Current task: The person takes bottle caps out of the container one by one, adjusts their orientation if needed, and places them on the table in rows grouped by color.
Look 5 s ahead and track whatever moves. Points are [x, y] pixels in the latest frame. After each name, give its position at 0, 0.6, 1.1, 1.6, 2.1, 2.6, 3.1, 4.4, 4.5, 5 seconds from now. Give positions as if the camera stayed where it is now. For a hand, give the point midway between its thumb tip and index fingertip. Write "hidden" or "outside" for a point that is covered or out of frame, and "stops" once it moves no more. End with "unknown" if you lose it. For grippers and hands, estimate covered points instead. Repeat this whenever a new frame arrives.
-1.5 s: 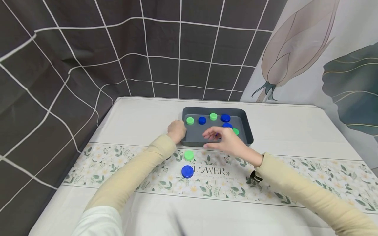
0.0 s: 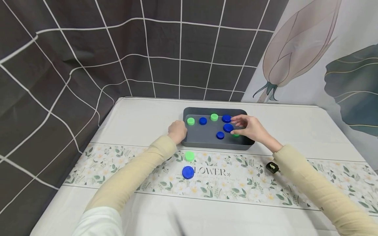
right hand: [234, 127] [235, 130] [236, 131] [236, 134] [237, 135] [237, 136] [237, 137] [235, 136] stops

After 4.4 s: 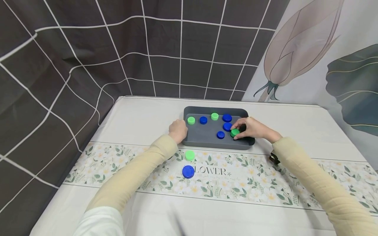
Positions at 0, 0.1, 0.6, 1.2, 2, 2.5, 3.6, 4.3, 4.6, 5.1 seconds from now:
dark green bottle cap: [235, 132] [235, 132] [235, 131] [232, 133] [222, 138] [214, 140] [204, 148] [203, 153] [203, 155] [203, 156]
right hand: [235, 135] [235, 135] [236, 133] [233, 135] [222, 141] [214, 143] [203, 152] [202, 156] [202, 159] [202, 161]

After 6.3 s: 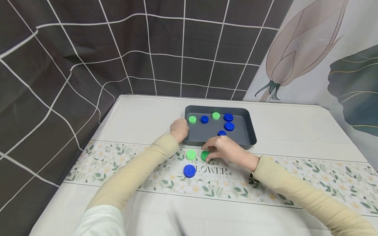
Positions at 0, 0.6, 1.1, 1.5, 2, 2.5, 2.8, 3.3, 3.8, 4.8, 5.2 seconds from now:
small blue bottle cap: [222, 133] [222, 133] [222, 133] [222, 134] [222, 134] [222, 134] [223, 135] [223, 134] [223, 135] [217, 143] [214, 151]
right hand: [206, 156] [219, 133] [225, 131] [225, 132] [225, 134] [225, 136] [225, 136] [225, 136] [225, 136] [219, 145] [216, 154]

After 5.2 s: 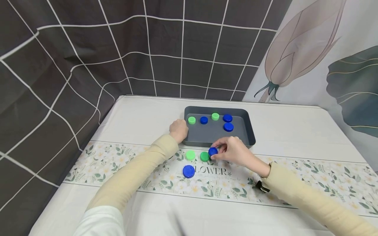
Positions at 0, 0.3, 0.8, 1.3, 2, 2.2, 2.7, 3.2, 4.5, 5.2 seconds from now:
small blue bottle cap: [213, 151] [211, 158] [207, 166] [206, 170] stops
right hand: [215, 154] [213, 160] [209, 169] [207, 174] [207, 176] [207, 176] [206, 166] [203, 149] [217, 108] [217, 106]

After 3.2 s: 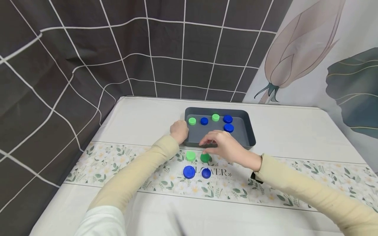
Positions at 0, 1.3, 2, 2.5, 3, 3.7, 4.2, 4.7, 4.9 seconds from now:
right hand: [204, 150] [217, 109] [217, 107] [219, 112] [217, 117] [217, 119] [217, 118] [218, 114] [219, 114]

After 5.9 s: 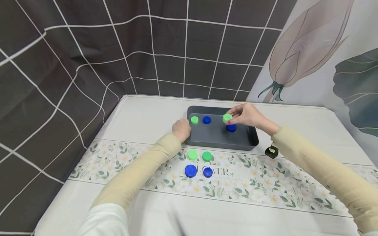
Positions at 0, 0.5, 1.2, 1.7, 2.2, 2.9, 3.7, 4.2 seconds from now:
light green bottle cap: [227, 118] [225, 131] [223, 150] [221, 157] stops
right hand: [230, 119] [228, 132] [226, 152] [224, 158] [221, 160] [222, 160] [224, 149] [225, 133]

